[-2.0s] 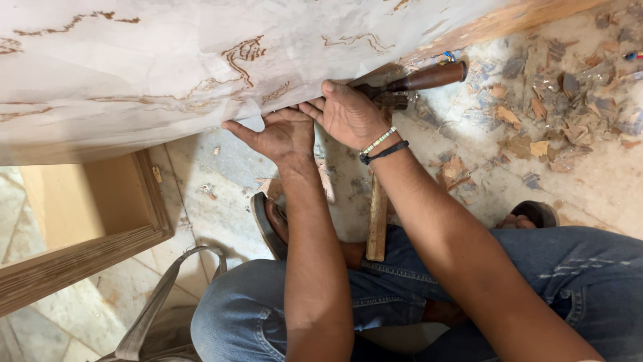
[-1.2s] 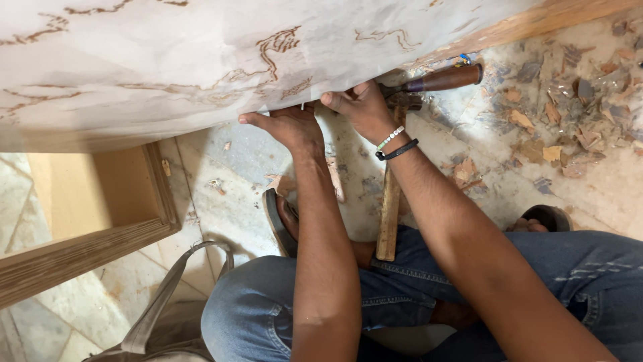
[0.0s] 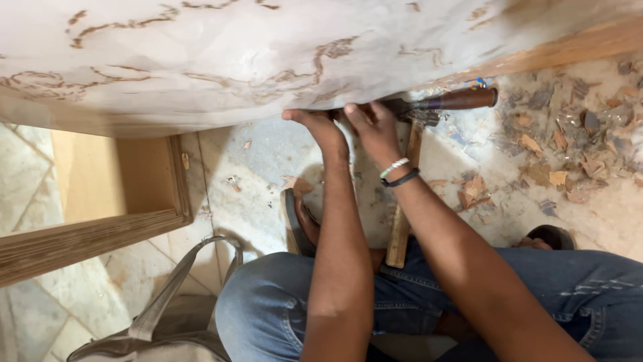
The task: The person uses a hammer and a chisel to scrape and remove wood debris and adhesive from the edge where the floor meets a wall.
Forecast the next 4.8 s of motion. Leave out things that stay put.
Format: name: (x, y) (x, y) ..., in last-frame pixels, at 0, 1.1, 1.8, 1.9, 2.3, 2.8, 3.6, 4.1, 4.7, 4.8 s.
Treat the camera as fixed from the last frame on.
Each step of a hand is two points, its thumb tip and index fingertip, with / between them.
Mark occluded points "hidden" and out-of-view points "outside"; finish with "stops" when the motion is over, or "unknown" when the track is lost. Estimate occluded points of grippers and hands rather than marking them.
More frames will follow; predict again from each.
wide chisel with brown wooden handle: (426, 104) (426, 104) (426, 104) (426, 104) (426, 104) (436, 126) (436, 129) (453, 179) (511, 241) (511, 231)
left hand: (285, 118)/(304, 86) (305, 117)/(338, 85) (323, 109)/(352, 95) (333, 104)/(361, 95) (300, 117)/(328, 99) (324, 124)/(332, 123) (242, 114)/(257, 106) (259, 138)/(274, 131) (324, 174)/(333, 176) (328, 163)/(334, 164)
right hand: (349, 110)/(348, 110) (362, 102)/(362, 95) (368, 97)/(367, 89) (374, 96)/(375, 85) (385, 112)/(395, 102) (452, 141)/(453, 115) (445, 141)/(450, 119) (474, 184)/(487, 157) (559, 232)/(583, 195) (561, 228)/(593, 199)

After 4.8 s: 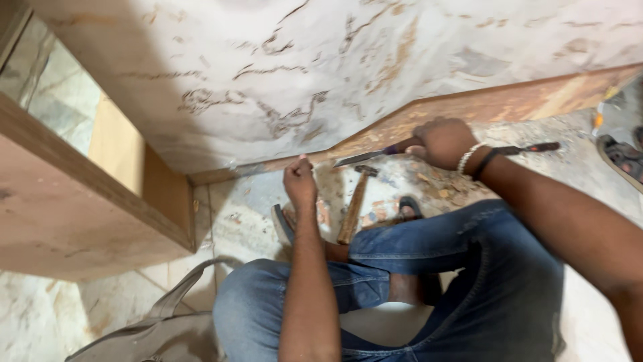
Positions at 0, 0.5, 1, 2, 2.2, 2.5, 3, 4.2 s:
wide chisel with brown wooden handle: (390, 151) (375, 146) (374, 141) (372, 166) (374, 169) (374, 171) (375, 168) (395, 160)
left hand: (304, 158)/(306, 164) (319, 163)/(309, 169) (297, 165)/(288, 167) (267, 160)/(262, 162) (272, 158)/(271, 161) (271, 153)/(269, 157) (274, 154)/(275, 158) (325, 166)/(325, 164)
right hand: (410, 153)/(420, 144) (394, 146)/(405, 146) (385, 148)/(395, 158) (391, 167)/(403, 183) (391, 172)/(405, 186) (391, 174)/(401, 186) (393, 173)/(404, 186) (416, 160)/(426, 175)

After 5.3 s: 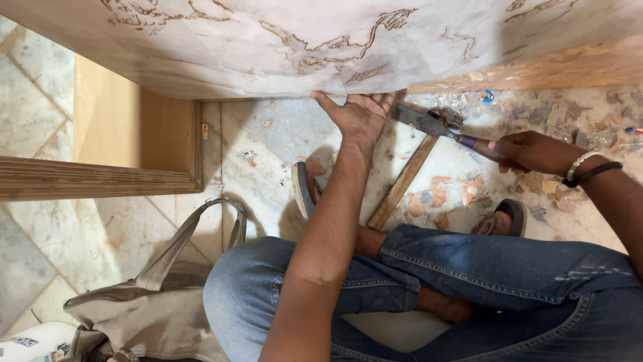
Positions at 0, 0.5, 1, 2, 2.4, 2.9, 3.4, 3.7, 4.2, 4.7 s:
wide chisel with brown wooden handle: (462, 140) (462, 141) (462, 140) (499, 138) (528, 121) (512, 146) (474, 149) (463, 145) (459, 129) (396, 116)
left hand: (310, 94)/(365, 72) (310, 93)/(363, 73) (308, 92)/(356, 73) (294, 82)/(305, 79) (309, 96)/(320, 90) (300, 112)/(315, 107) (255, 94)/(283, 62) (272, 92)/(301, 51) (272, 89)/(302, 75) (311, 88)/(341, 98)
right hand: (493, 144)/(504, 163) (491, 148)/(498, 163) (488, 151)/(499, 165) (526, 163)/(534, 151) (581, 137)/(598, 128) (554, 159)/(569, 147) (501, 164)/(511, 149) (484, 157)/(500, 153) (491, 148)/(494, 138) (421, 136)/(428, 124)

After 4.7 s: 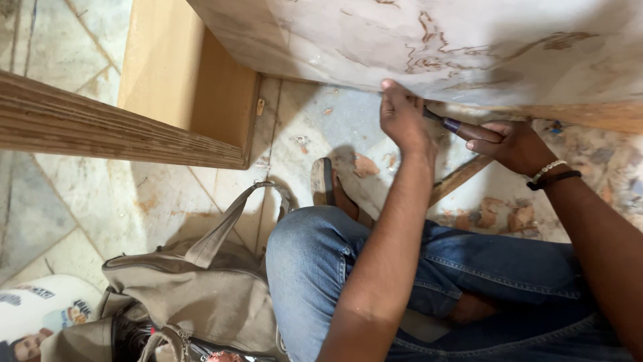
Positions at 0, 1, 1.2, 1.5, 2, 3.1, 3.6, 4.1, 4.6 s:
wide chisel with brown wooden handle: (449, 124) (441, 121) (443, 122) (433, 127) (438, 129) (444, 119) (456, 120) (452, 118) (443, 119)
left hand: (384, 80)/(407, 96) (427, 112)/(426, 113) (425, 114)/(423, 112) (420, 117)/(423, 114) (453, 116)/(431, 118) (461, 114)/(451, 116) (477, 116)/(478, 120) (472, 112)/(456, 115) (459, 111)/(457, 115)
right hand: (473, 149)/(479, 138) (464, 148)/(467, 134) (465, 147)/(468, 132) (470, 137)/(463, 150) (461, 155)/(471, 133) (458, 135)/(466, 119) (476, 141)/(483, 125) (475, 139)/(479, 122) (464, 140)/(471, 124)

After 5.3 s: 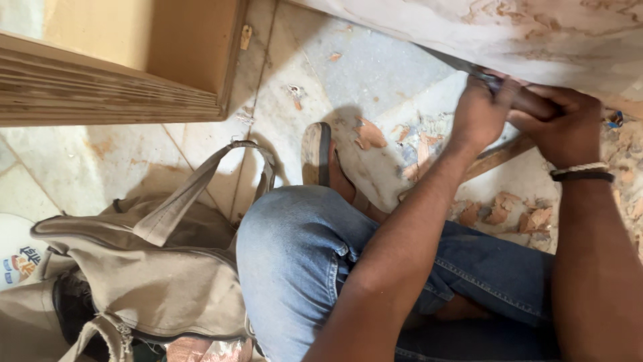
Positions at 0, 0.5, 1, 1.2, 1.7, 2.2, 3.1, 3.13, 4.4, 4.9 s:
wide chisel with brown wooden handle: (487, 81) (472, 75) (546, 110) (563, 133) (549, 143) (467, 94) (468, 87) (467, 87) (472, 88) (466, 89)
hammer with wooden handle: (496, 156) (496, 156) (496, 156) (496, 156) (496, 156) (489, 157) (541, 217) (540, 219) (515, 230) (500, 228)
left hand: (514, 77)/(488, 73) (498, 67)/(476, 71) (534, 113)/(522, 117) (464, 61)/(456, 55) (552, 133)/(525, 159) (468, 82)/(470, 80) (463, 72)/(467, 73) (462, 72)/(467, 72) (463, 72)/(472, 77) (458, 72)/(463, 77)
right hand: (509, 109)/(523, 92) (486, 109)/(499, 94) (575, 148)/(593, 118) (585, 170)/(599, 152) (579, 175)/(573, 159) (564, 134)/(555, 154) (594, 193)/(566, 179) (595, 196)/(564, 182) (571, 215)/(548, 195) (558, 198)/(532, 183)

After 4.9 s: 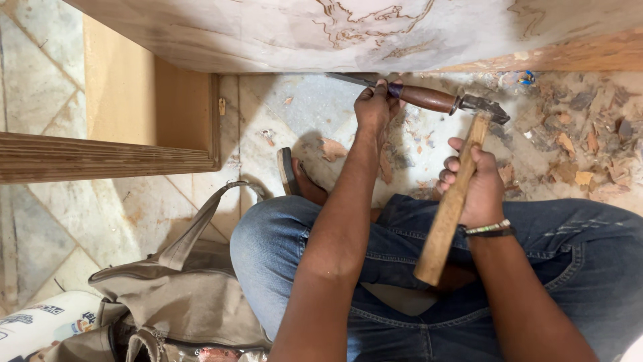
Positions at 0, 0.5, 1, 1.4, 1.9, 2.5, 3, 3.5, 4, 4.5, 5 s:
hammer with wooden handle: (456, 191) (462, 181) (470, 162) (466, 158) (464, 160) (454, 168) (448, 173) (447, 170) (450, 175) (451, 172) (454, 168)
right hand: (482, 150)/(459, 144) (480, 147)/(464, 143) (496, 129)/(479, 127) (488, 123)/(469, 122) (496, 131)/(480, 129) (484, 138)/(466, 134) (472, 138)/(454, 136) (471, 136)/(454, 136) (469, 134)/(450, 136) (477, 136)/(458, 136) (475, 132)/(459, 135)

